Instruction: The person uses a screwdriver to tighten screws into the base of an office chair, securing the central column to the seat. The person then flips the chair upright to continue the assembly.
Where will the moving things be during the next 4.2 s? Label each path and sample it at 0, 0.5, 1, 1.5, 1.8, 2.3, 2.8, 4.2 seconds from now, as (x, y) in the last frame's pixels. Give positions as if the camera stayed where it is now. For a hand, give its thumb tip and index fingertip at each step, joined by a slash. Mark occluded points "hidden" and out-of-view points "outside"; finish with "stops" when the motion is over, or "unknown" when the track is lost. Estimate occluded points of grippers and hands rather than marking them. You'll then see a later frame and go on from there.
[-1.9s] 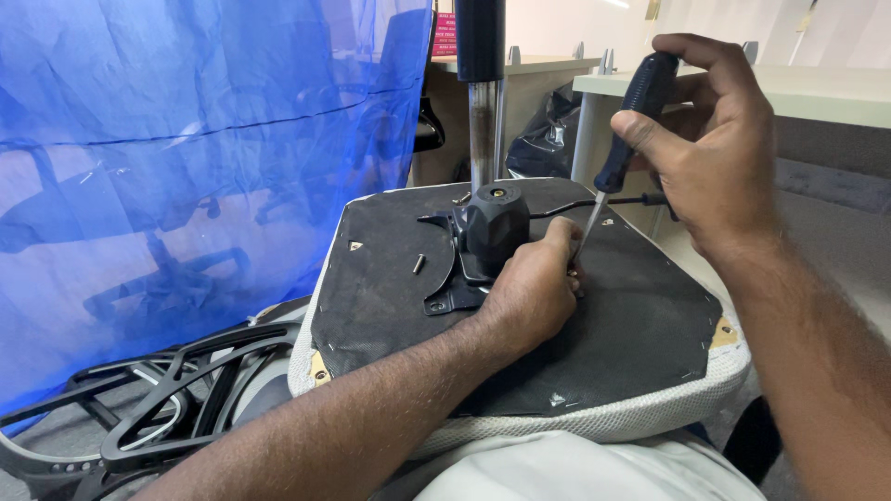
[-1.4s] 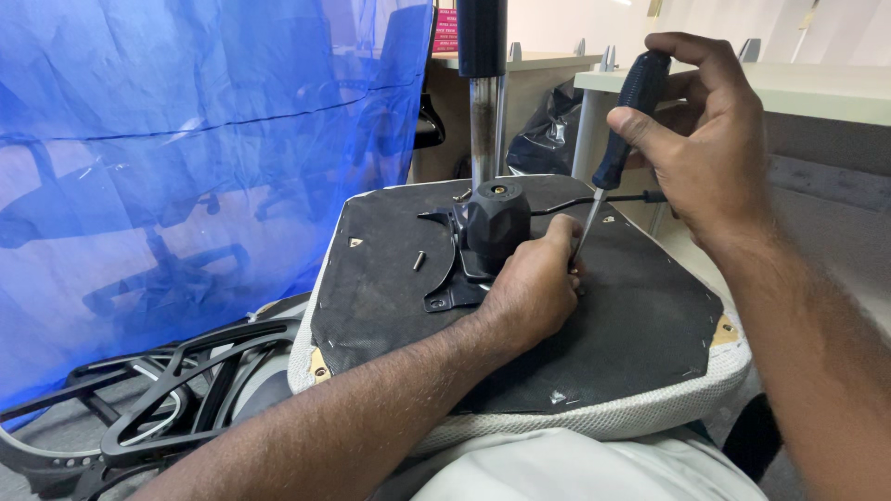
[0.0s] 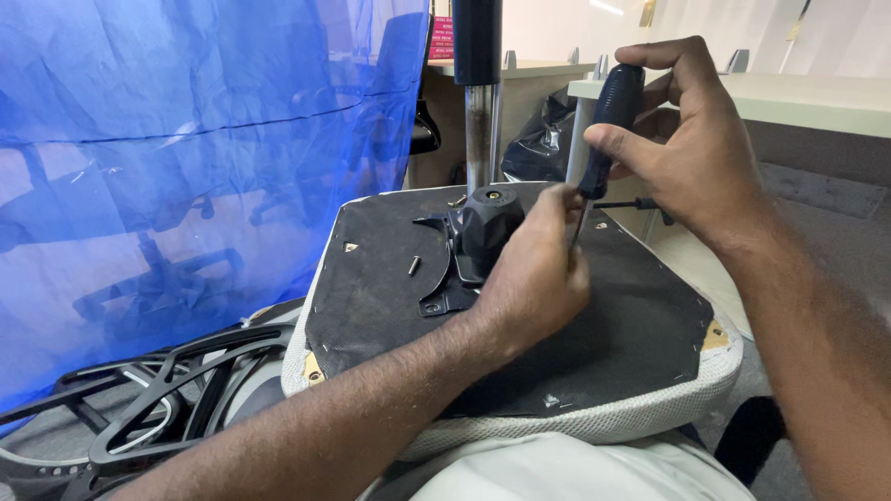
left hand: (576, 250)/(571, 190) (603, 170)/(590, 146) (606, 159)/(594, 143) (609, 153)/(595, 136) (616, 172)/(592, 144) (598, 164)/(590, 155) (603, 158)/(609, 148) (603, 154)/(598, 150)
right hand: (592, 132)/(626, 58) (572, 140)/(617, 65) (607, 109)/(617, 58) (605, 119)/(627, 54) (588, 121)/(637, 54) (614, 90)/(636, 38) (625, 101)/(614, 52) (636, 109)/(627, 55)

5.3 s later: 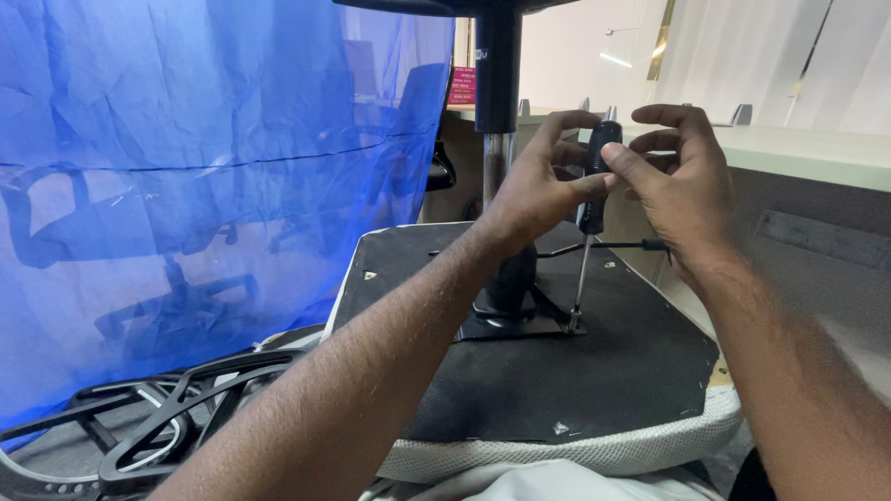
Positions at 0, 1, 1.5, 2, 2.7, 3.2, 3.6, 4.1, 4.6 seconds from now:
left hand: (614, 179)/(588, 118) (614, 179)/(600, 147) (633, 182)/(570, 116) (642, 207)/(594, 119) (620, 193)/(594, 139) (608, 191)/(601, 141) (607, 190)/(603, 143) (628, 196)/(593, 127) (621, 195)/(589, 140)
right hand: (607, 155)/(639, 119) (640, 159)/(625, 122) (616, 159)/(647, 122) (606, 159)/(657, 123) (646, 131)/(670, 114) (684, 123)/(684, 106) (637, 157)/(627, 121) (611, 159)/(633, 122) (593, 155)/(641, 123)

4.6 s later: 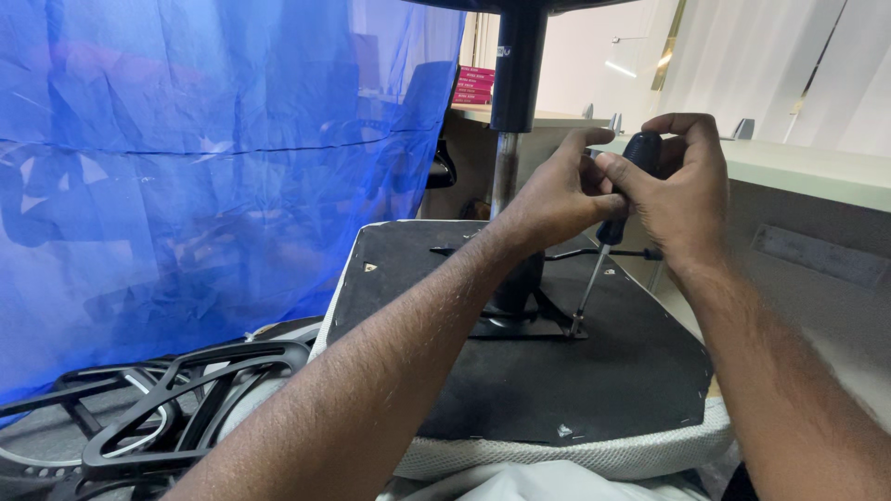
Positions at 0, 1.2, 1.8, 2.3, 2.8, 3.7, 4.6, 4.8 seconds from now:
left hand: (629, 201)/(599, 145) (613, 190)/(607, 143) (636, 208)/(602, 131) (631, 192)/(593, 128) (619, 184)/(605, 142) (629, 191)/(608, 146) (629, 192)/(613, 150) (620, 189)/(610, 148)
right hand: (603, 160)/(652, 130) (651, 166)/(638, 133) (610, 163)/(650, 128) (623, 146)/(650, 131) (663, 146)/(654, 123) (622, 168)/(636, 132) (631, 151)/(661, 135) (653, 147)/(679, 128)

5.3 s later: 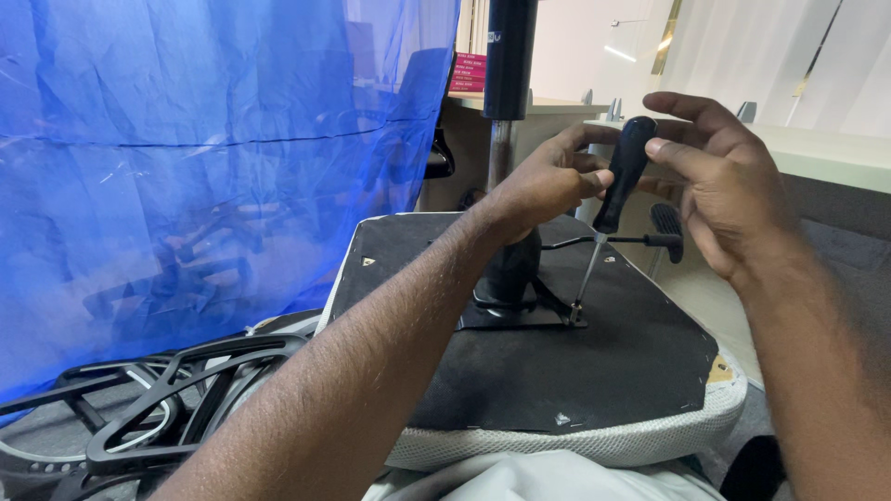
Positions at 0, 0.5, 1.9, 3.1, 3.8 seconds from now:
left hand: (612, 168)/(613, 133) (621, 180)/(614, 138) (609, 174)/(610, 131) (628, 184)/(604, 132) (609, 173)/(603, 138)
right hand: (652, 147)/(649, 107) (622, 155)/(654, 117) (660, 133)/(650, 94) (605, 144)/(638, 123) (648, 136)/(629, 114)

